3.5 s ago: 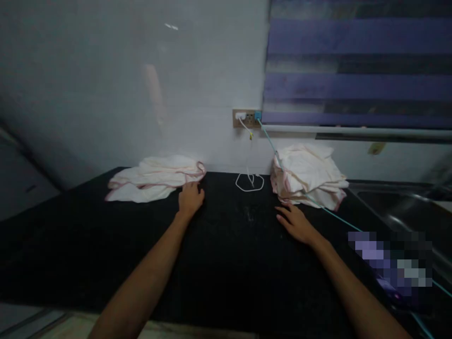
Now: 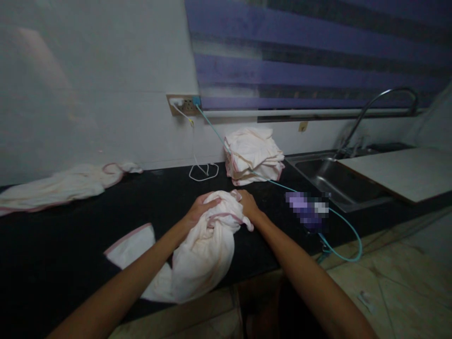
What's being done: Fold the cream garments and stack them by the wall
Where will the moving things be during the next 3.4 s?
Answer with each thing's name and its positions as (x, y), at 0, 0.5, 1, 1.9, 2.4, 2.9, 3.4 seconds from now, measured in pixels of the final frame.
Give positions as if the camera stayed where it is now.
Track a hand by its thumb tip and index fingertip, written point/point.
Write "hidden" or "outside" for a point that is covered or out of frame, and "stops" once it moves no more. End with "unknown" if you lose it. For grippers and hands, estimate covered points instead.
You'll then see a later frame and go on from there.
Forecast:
cream long-sleeved garment with pink trim: (205, 247) (204, 247) (212, 257) (221, 248) (225, 256) (219, 255) (222, 258)
right hand: (228, 202)/(231, 205) (240, 245)/(240, 240) unknown

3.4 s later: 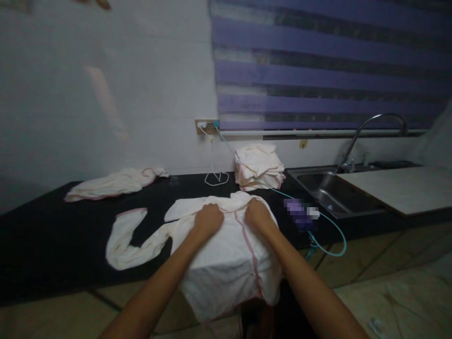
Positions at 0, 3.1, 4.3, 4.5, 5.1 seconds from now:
cream long-sleeved garment with pink trim: (226, 250) (218, 237) (221, 238) (221, 241) (224, 244)
left hand: (217, 213)/(215, 212) (210, 210)/(210, 201) (213, 207)/(212, 199) stops

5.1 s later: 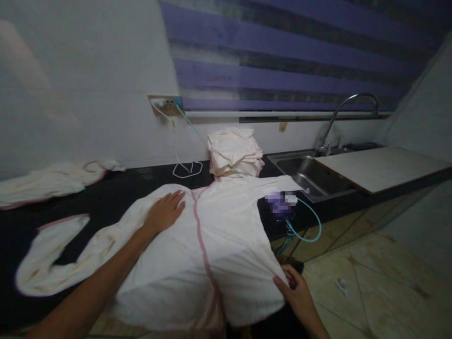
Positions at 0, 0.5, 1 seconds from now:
right hand: (274, 279)/(276, 277) (284, 275)/(286, 273) (204, 192)/(202, 186)

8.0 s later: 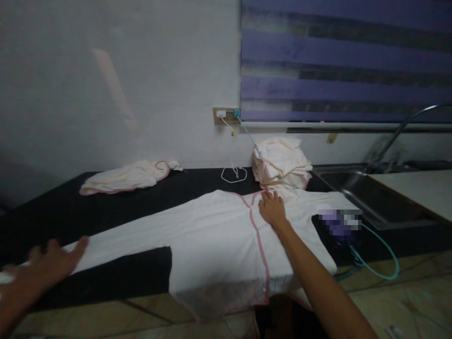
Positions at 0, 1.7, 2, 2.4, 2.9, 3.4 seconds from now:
right hand: (261, 201)/(263, 193) (262, 200)/(264, 192) (261, 201)/(264, 193) (267, 193)/(265, 189) (262, 195)/(271, 183) (282, 200)/(282, 189)

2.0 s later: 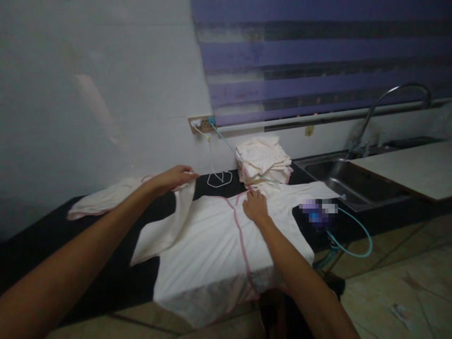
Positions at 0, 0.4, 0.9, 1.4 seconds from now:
left hand: (201, 178)/(194, 182) (246, 176)/(236, 178) (227, 195)/(225, 194) (207, 224)/(202, 212)
right hand: (245, 201)/(247, 193) (248, 193)/(248, 189) (244, 195)/(252, 183) (264, 198)/(263, 187)

